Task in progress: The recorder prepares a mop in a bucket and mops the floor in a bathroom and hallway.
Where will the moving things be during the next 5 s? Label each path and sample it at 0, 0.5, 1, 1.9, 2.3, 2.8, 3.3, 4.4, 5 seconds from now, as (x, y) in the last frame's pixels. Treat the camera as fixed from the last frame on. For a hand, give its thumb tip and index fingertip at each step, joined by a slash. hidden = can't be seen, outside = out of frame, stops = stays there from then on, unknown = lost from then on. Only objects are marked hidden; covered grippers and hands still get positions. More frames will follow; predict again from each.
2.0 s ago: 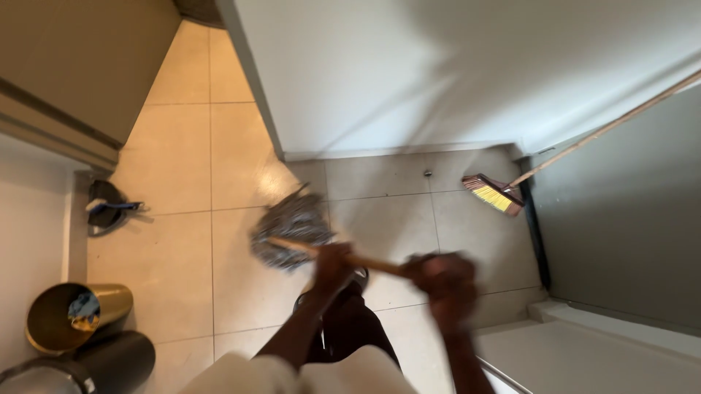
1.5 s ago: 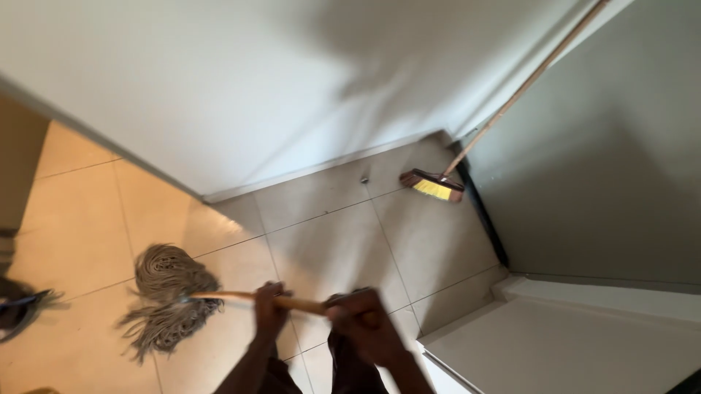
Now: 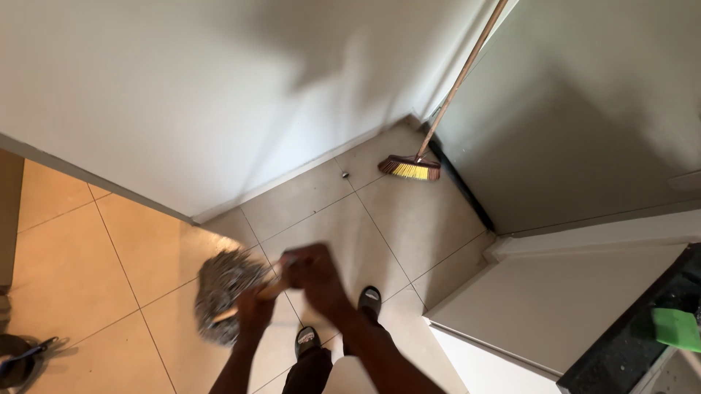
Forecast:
grey string mop with wooden handle: (228, 306) (268, 290) (402, 170) (350, 198) (407, 203) (540, 191) (473, 237) (523, 307) (506, 340)
left hand: (276, 291)/(269, 286) (331, 279)/(325, 272) (448, 198)/(438, 200) (379, 224)/(375, 218) (444, 241)/(440, 240) (542, 259)/(537, 256) (513, 285)/(509, 286) (540, 328)/(530, 332) (534, 358)/(530, 364)
right hand: (290, 262)/(289, 276) (391, 251)/(395, 245) (542, 177)/(544, 202) (470, 176)/(468, 187) (564, 220)/(565, 234) (648, 259)/(635, 278) outside/(698, 299) (677, 367)/(668, 385) outside

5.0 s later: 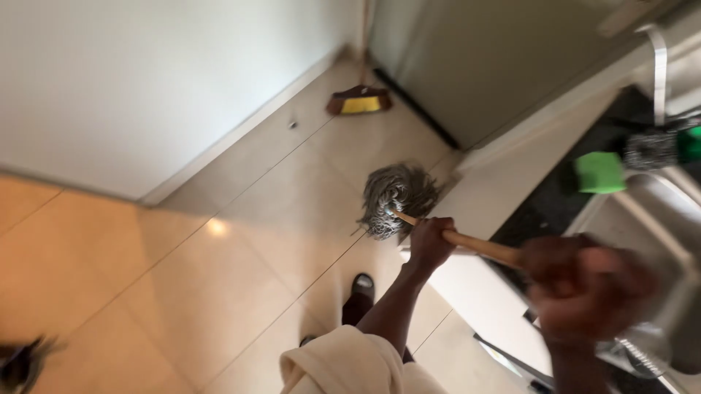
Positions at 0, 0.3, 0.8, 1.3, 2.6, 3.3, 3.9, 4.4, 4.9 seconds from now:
grey string mop with wooden handle: (396, 210) (233, 310) outside (209, 368) outside (241, 347) outside outside outside
left hand: (452, 231)/(449, 238) (333, 296)/(331, 302) outside (330, 307)/(323, 319) outside (318, 295)/(314, 290) outside outside (166, 287)/(150, 288)
right hand: (568, 245)/(550, 272) (445, 320)/(441, 354) outside outside outside (378, 222)/(386, 233) outside outside outside/(31, 345)

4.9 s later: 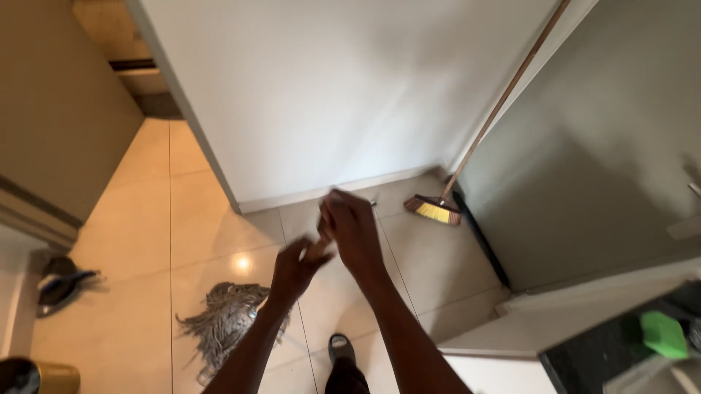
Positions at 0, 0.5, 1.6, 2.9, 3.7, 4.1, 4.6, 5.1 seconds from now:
grey string mop with wooden handle: (239, 320) (268, 200) hidden (212, 313) outside outside outside outside
left hand: (328, 255)/(315, 252) (339, 67)/(331, 95) (295, 37)/(297, 52) (321, 184)/(316, 187) outside outside outside outside
right hand: (329, 205)/(329, 228) (350, 53)/(360, 40) (326, 6)/outside (313, 118)/(299, 137) outside outside outside outside

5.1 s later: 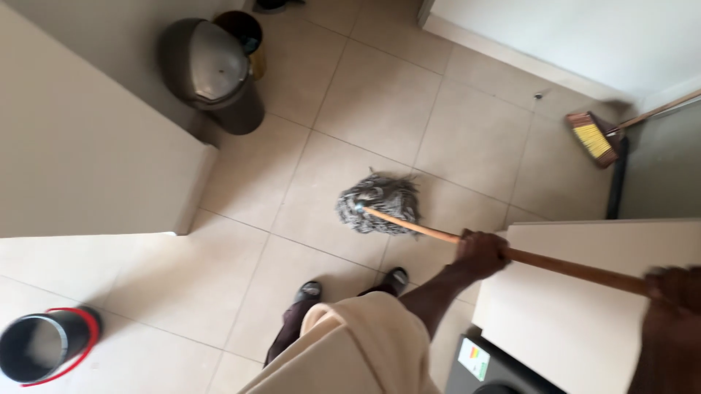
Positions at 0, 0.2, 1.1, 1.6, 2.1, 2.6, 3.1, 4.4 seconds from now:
grey string mop with wooden handle: (372, 209) (284, 223) (497, 330) (550, 260) (529, 186) (370, 158) (266, 208) (336, 278)
left hand: (506, 258)/(501, 254) (387, 254)/(386, 256) outside/(531, 390) (536, 337)/(541, 334) (547, 259)/(547, 263) (453, 219)/(453, 221) (313, 251)/(312, 251) (436, 353)/(433, 354)
right hand: outside/(665, 307) (528, 291)/(501, 308) outside outside outside/(678, 341) (655, 242)/(623, 270) (398, 270)/(392, 296) outside

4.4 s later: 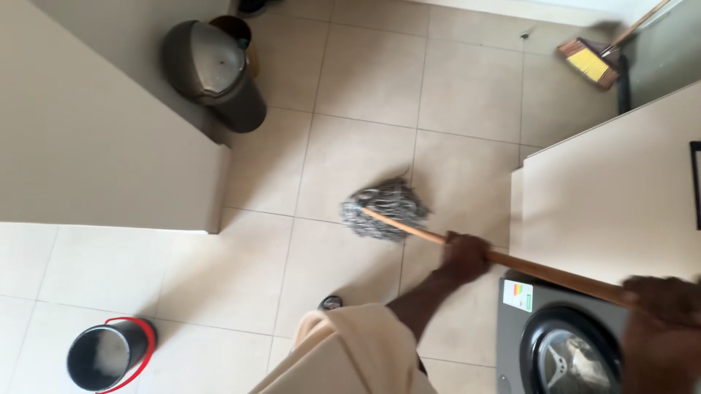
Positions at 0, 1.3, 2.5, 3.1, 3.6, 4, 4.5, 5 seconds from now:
grey string mop with wooden handle: (375, 211) (586, 319) (221, 348) outside outside (222, 376) outside outside
left hand: (484, 260)/(481, 262) (605, 381)/(597, 379) (326, 359)/(314, 358) outside outside (267, 376)/(260, 371) outside outside
right hand: (689, 308)/(665, 335) outside outside outside outside outside outside outside

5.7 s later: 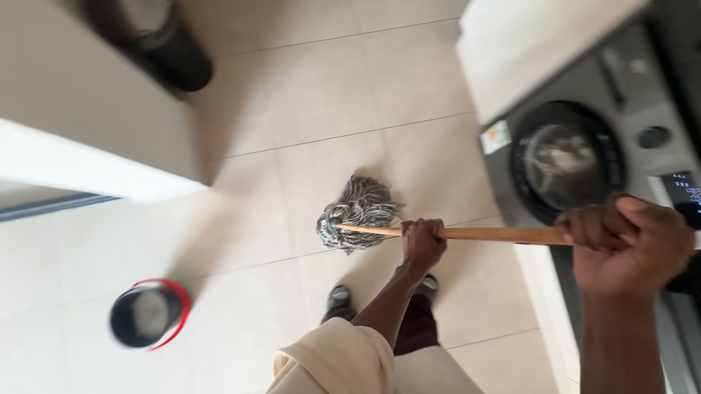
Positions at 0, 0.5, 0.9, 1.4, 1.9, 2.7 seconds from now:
grey string mop with wooden handle: (350, 222) (165, 236) (265, 215) (508, 172) (572, 232) (278, 245)
left hand: (438, 235)/(440, 238) (245, 262)/(239, 262) (356, 242)/(344, 244) (506, 243)/(497, 239) (617, 309)/(592, 308) (374, 272)/(374, 271)
right hand: (639, 203)/(633, 251) (233, 337)/(260, 339) (406, 292)/(414, 300) (597, 323)/(608, 355) outside unknown

